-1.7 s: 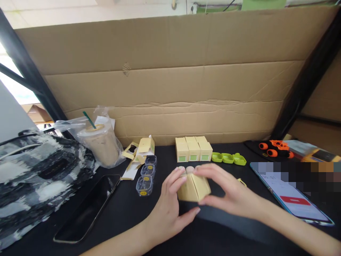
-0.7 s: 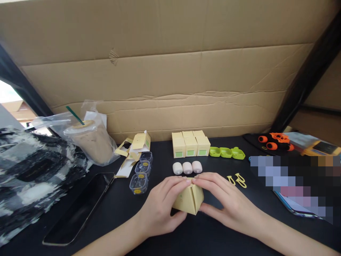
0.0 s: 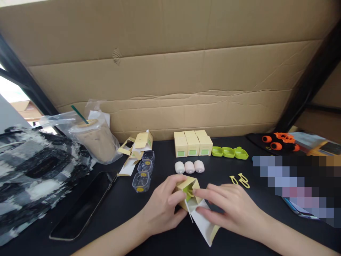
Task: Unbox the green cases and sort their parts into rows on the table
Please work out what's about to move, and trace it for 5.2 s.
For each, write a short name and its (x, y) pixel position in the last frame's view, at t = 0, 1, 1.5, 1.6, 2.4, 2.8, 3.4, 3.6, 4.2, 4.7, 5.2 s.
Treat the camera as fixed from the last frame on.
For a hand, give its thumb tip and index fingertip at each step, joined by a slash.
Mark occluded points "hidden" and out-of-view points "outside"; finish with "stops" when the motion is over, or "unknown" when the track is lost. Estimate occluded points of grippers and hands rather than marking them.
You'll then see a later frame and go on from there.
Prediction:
yellow cardboard box with green label: (192, 199) (193, 201) (172, 174) (174, 174) (180, 174) (183, 174) (181, 181) (177, 188) (189, 193) (151, 137) (132, 139)
green case lid: (189, 191) (192, 191) (216, 170) (210, 178) (201, 189) stops
clear plastic case base: hidden hidden (213, 181) (210, 189) (203, 197) (200, 201) stops
yellow loop strap: hidden (196, 192) (221, 160) (213, 169) hidden hidden (202, 187) (202, 187) hidden hidden hidden
left hand: (186, 203)/(191, 195) (182, 199)/(193, 195) (176, 182)/(159, 163) (171, 175)/(159, 161) (175, 169)/(172, 170) (179, 171)/(178, 168) (173, 167)/(181, 166) (179, 172)/(176, 169) (187, 185)/(189, 176) (140, 143)/(134, 130) (128, 130)/(126, 127)
right hand: (202, 207)/(196, 197) (205, 192)/(198, 192) (224, 160)/(219, 161) (216, 168)/(211, 168) (204, 193)/(194, 186) (207, 191)/(198, 187) (210, 221)/(199, 218) (200, 229)/(190, 223) (211, 212)/(202, 211) (211, 196)/(199, 193) (218, 200)/(204, 198)

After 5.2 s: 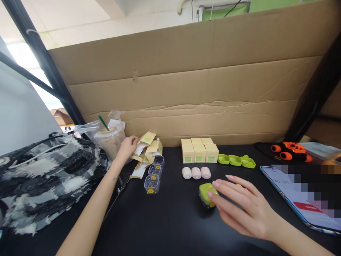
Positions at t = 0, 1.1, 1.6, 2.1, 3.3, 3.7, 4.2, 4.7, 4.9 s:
green case lid: (208, 193) (206, 195) (206, 195) (217, 176) (214, 185) (208, 194) (201, 192) (200, 196) (198, 197)
clear plastic case base: (207, 203) (208, 205) (207, 204) (204, 196) (150, 198) stops
pale pink rounded capsule: hidden hidden hidden (212, 183) hidden (204, 203) (198, 199) (199, 206) (197, 206)
yellow loop strap: hidden (208, 191) (208, 190) (224, 169) (218, 178) (211, 185) (206, 186) (201, 187) (199, 187)
left hand: (141, 136)/(140, 133) (208, 211)/(206, 189) (208, 214)/(204, 191) (206, 211)/(206, 204) (174, 208)/(176, 188) (199, 183)/(212, 189) (208, 199)/(203, 187) (212, 208)/(198, 178) (212, 209)/(196, 177)
right hand: (223, 201)/(210, 197) (208, 191)/(207, 193) (208, 189)/(206, 190) (222, 171)/(219, 171) (218, 180)/(215, 180) (213, 185)/(208, 185) (211, 205)/(203, 189) (216, 210)/(199, 197) (214, 210)/(199, 196)

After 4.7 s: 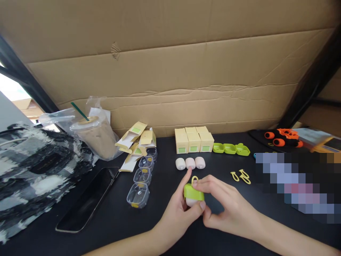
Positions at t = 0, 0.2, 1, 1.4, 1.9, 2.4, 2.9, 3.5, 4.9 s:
green case lid: (193, 192) (192, 192) (201, 191) (212, 176) (219, 172) (202, 185) (194, 187) (196, 193) (237, 138)
pale pink rounded capsule: (192, 202) (190, 202) (193, 201) (172, 168) (171, 165) stops
yellow loop strap: (194, 180) (192, 180) hidden hidden hidden hidden (204, 185) hidden (196, 192)
left hand: (207, 203)/(191, 170) (206, 204)/(189, 169) (203, 212)/(193, 186) (173, 176)/(176, 166) (173, 169)/(176, 157) (207, 189)/(208, 197) (203, 189)/(204, 186) (205, 197)/(200, 191) (197, 195)/(192, 191)
right hand: (210, 204)/(193, 193) (208, 204)/(193, 192) (210, 201)/(198, 184) (219, 186)/(212, 165) (222, 177)/(217, 159) (209, 196)/(200, 178) (204, 186)/(200, 176) (204, 190)/(204, 192) (237, 144)/(238, 146)

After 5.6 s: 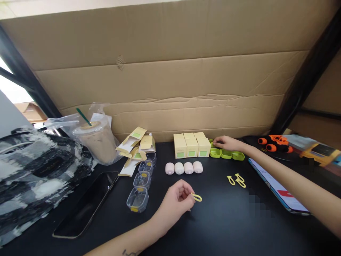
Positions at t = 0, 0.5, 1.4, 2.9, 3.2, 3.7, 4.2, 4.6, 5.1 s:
yellow loop strap: (197, 198) (196, 201) (197, 198) (223, 179) stops
yellow cardboard box with green label: (202, 144) (202, 144) (202, 144) (202, 144) (202, 144) (208, 147) (197, 188) (192, 184) (195, 194)
left hand: (196, 199)/(192, 196) (199, 200)/(192, 197) (200, 197)/(194, 194) (195, 199)/(192, 197) (196, 197)/(191, 197) (195, 197)/(192, 198) (196, 206)/(190, 175) (190, 197)/(189, 172) (185, 199)/(193, 180)
right hand: (211, 146)/(209, 143) (213, 145)/(211, 143) (211, 144)/(208, 141) (219, 172)/(222, 177) (210, 154)/(204, 143) (211, 152)/(206, 140) (206, 197)/(201, 175) (205, 191)/(202, 170) (206, 194)/(199, 189)

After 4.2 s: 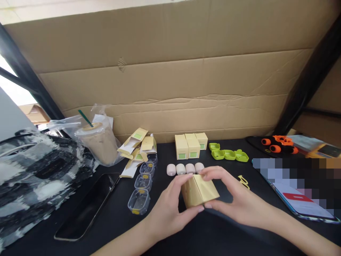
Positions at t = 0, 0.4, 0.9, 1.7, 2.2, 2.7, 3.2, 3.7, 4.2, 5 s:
yellow cardboard box with green label: (199, 191) (194, 186) (198, 197) (199, 197) (197, 198) (196, 186) (183, 174) (186, 177) (187, 179) (188, 183)
green case lid: hidden hidden hidden (196, 190) (205, 183) (215, 178) (215, 189) stops
clear plastic case base: hidden hidden hidden hidden (198, 190) (218, 188) (215, 200) stops
left hand: (198, 209)/(192, 177) (192, 199)/(191, 174) (187, 201)/(195, 182) (187, 202)/(194, 200) (189, 203)/(195, 191) (196, 196)/(178, 179) (181, 174)/(177, 171) (185, 177)/(191, 174) (182, 174)/(194, 176) (181, 173)/(195, 176)
right hand: (209, 200)/(203, 177) (208, 194)/(204, 172) (208, 197)/(201, 192) (210, 191)/(200, 189) (212, 182)/(208, 183) (220, 171)/(220, 175) (211, 197)/(203, 180) (220, 207)/(200, 198) (217, 205)/(200, 199) (221, 216)/(216, 220)

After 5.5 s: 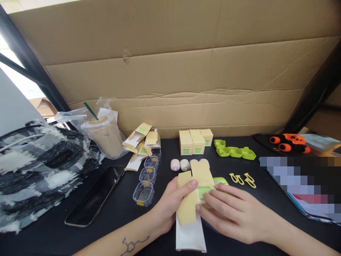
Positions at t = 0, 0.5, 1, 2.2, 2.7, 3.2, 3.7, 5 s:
yellow cardboard box with green label: (194, 196) (199, 193) (206, 190) (133, 128) (140, 131) (131, 126) (129, 134) (127, 139)
green case lid: (220, 182) (220, 182) (220, 182) (220, 182) (220, 182) (220, 182) (222, 187) (220, 170)
clear plastic case base: (220, 196) (220, 196) (220, 196) (220, 196) (220, 196) (220, 196) (220, 196) (206, 189)
left hand: (198, 180)/(199, 178) (199, 182)/(200, 172) (189, 175)/(191, 161) (124, 136)/(129, 127) (138, 140)/(132, 134) (124, 134)/(119, 130) (133, 135)/(125, 130) (204, 202)/(204, 180)
right hand: (214, 216)/(198, 210) (228, 212)/(216, 216) (231, 204)/(211, 195) (214, 199)/(210, 186) (215, 201)/(202, 194) (214, 205)/(198, 200) (221, 190)/(217, 187) (225, 166)/(221, 164)

